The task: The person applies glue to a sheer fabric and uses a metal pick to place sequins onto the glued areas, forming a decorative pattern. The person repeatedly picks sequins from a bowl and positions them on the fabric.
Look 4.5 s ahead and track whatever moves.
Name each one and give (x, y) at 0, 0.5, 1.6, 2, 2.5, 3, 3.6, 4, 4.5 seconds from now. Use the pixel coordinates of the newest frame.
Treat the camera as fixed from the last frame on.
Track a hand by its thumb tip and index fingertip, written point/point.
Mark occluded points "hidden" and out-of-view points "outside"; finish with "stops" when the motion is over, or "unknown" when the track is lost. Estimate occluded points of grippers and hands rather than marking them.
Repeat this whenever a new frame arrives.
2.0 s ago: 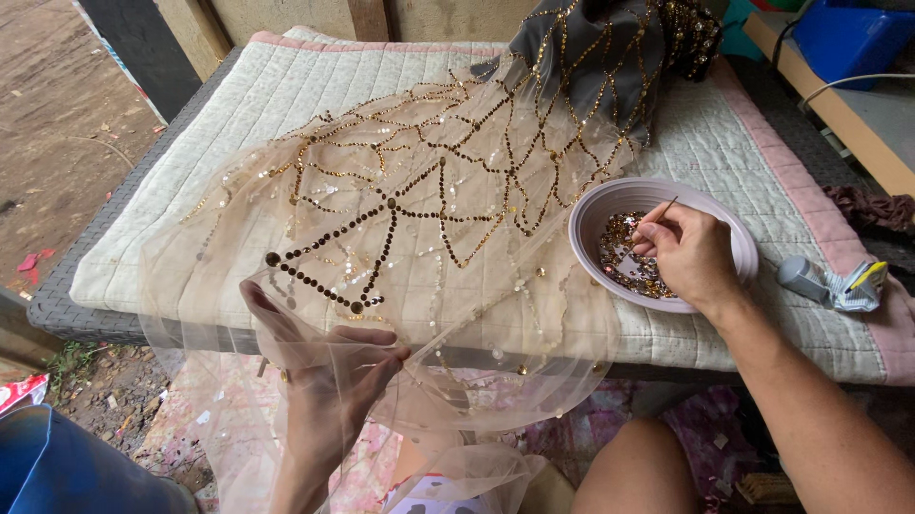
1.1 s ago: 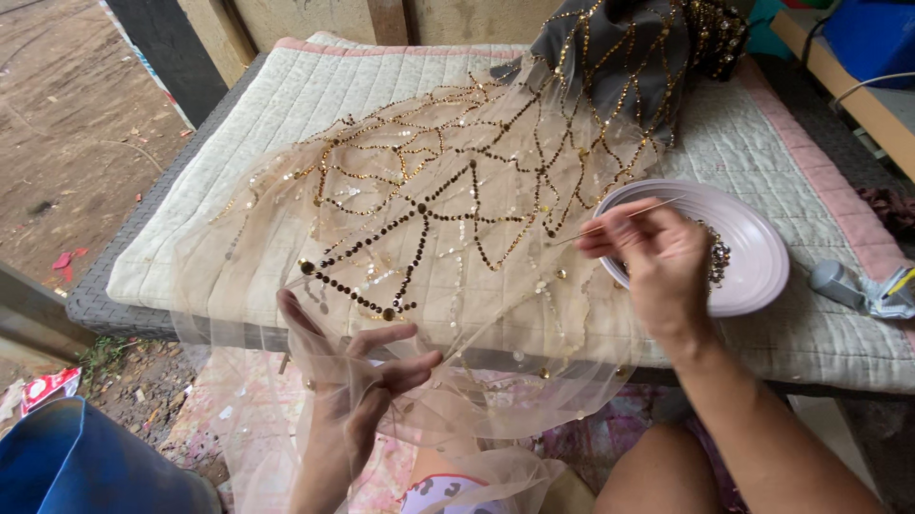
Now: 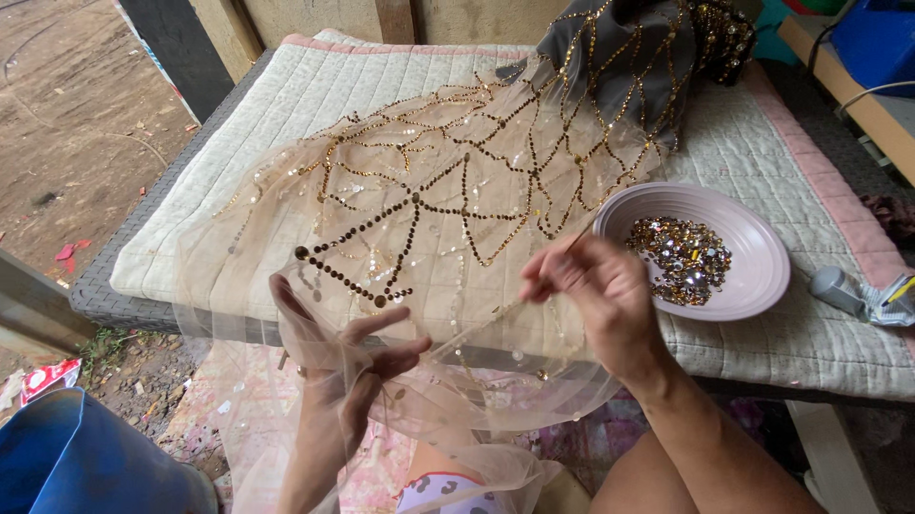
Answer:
sheer beige fabric with gold sequins: (420, 246) (421, 259) (431, 253) (426, 264) (427, 266) (427, 265) (433, 266) (428, 265) (390, 258)
thin metal pick: (550, 267) (472, 440) (509, 435) (506, 442) (535, 444) (587, 438) (654, 444) (670, 436) (535, 413)
left hand: (377, 366)/(276, 293) (406, 370)/(358, 317) (380, 380)/(288, 269) (408, 337)/(334, 308) (439, 385)/(483, 380) (487, 408)/(498, 411) (473, 405)/(489, 408) (279, 351)/(360, 315) (102, 285)/(130, 176)
right hand: (554, 264)/(539, 278) (460, 438)/(446, 432) (501, 432)/(498, 441) (494, 438)/(494, 444) (527, 442)/(518, 443) (581, 428)/(563, 432) (659, 434)/(625, 441) (680, 431)/(644, 434) (558, 389)/(539, 403)

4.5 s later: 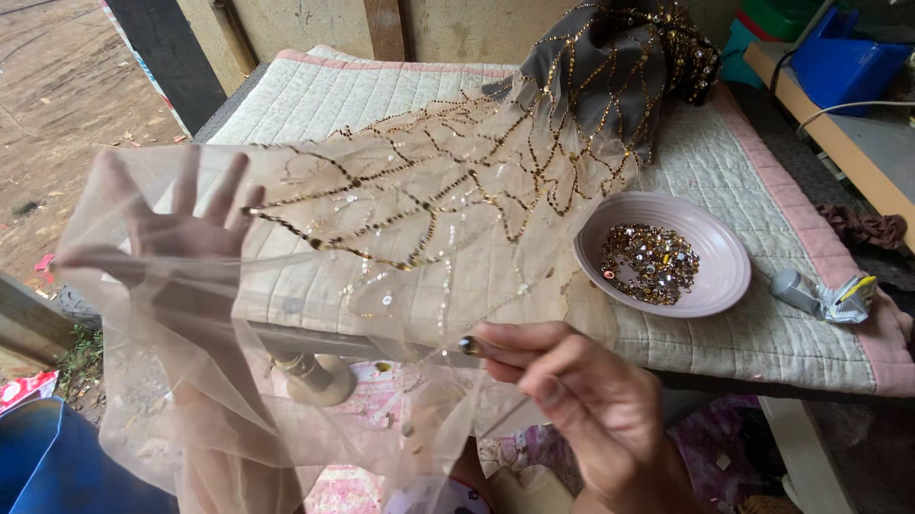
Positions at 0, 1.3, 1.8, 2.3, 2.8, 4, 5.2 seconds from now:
sheer beige fabric with gold sequins: (386, 257) (407, 277) (405, 274) (407, 269) (416, 264) (416, 265) (418, 253)
thin metal pick: (522, 400) (494, 439) (485, 472) (544, 384) (538, 387) (596, 380) (525, 399)
left hand: (105, 281)/(134, 179) (410, 416)/(456, 344) (422, 414)/(417, 339) (410, 433)/(364, 298) (426, 420)/(356, 290) (465, 370)/(493, 310) (415, 371)/(355, 251)
right hand: (543, 376)/(526, 391) (486, 435)/(489, 441) (462, 466)/(472, 463) (535, 378)/(540, 387) (529, 385)/(532, 395) (586, 378)/(574, 385) (521, 390)/(512, 397)

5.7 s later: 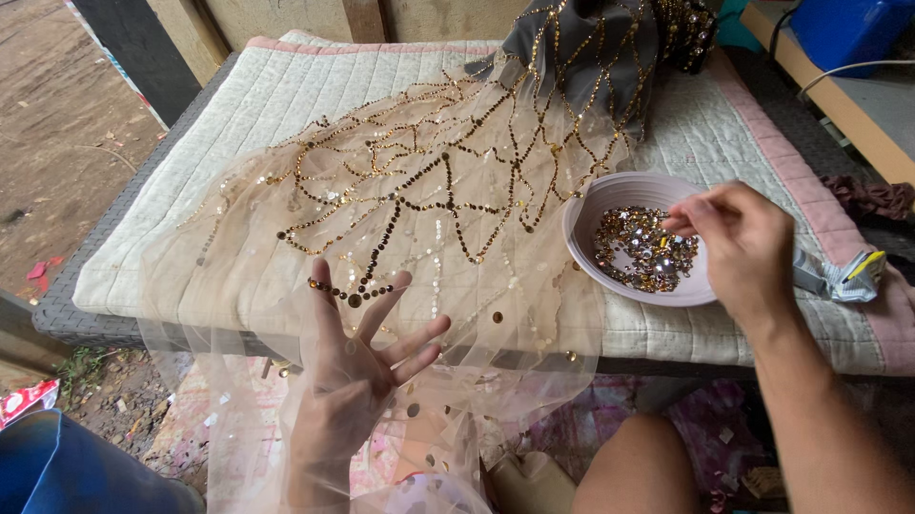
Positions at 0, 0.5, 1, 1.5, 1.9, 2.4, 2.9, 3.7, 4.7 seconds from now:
thin metal pick: (689, 211) (640, 211) (559, 219) (441, 262) (475, 242) (641, 213) (650, 207) (459, 262) (669, 192)
left hand: (377, 381)/(319, 259) (378, 383)/(319, 259) (395, 386)/(329, 260) (383, 398)/(323, 261) (380, 400)/(324, 261) (389, 390)/(325, 261) (388, 392)/(326, 260) (387, 402)/(335, 259) (388, 390)/(330, 259)
right hand: (693, 198)/(680, 209) (637, 210)/(629, 214) (563, 209)/(554, 219) (436, 262)/(427, 266) (474, 227)/(473, 244) (632, 208)/(625, 217) (641, 199)/(633, 206) (449, 263)/(440, 266) (660, 194)/(652, 210)

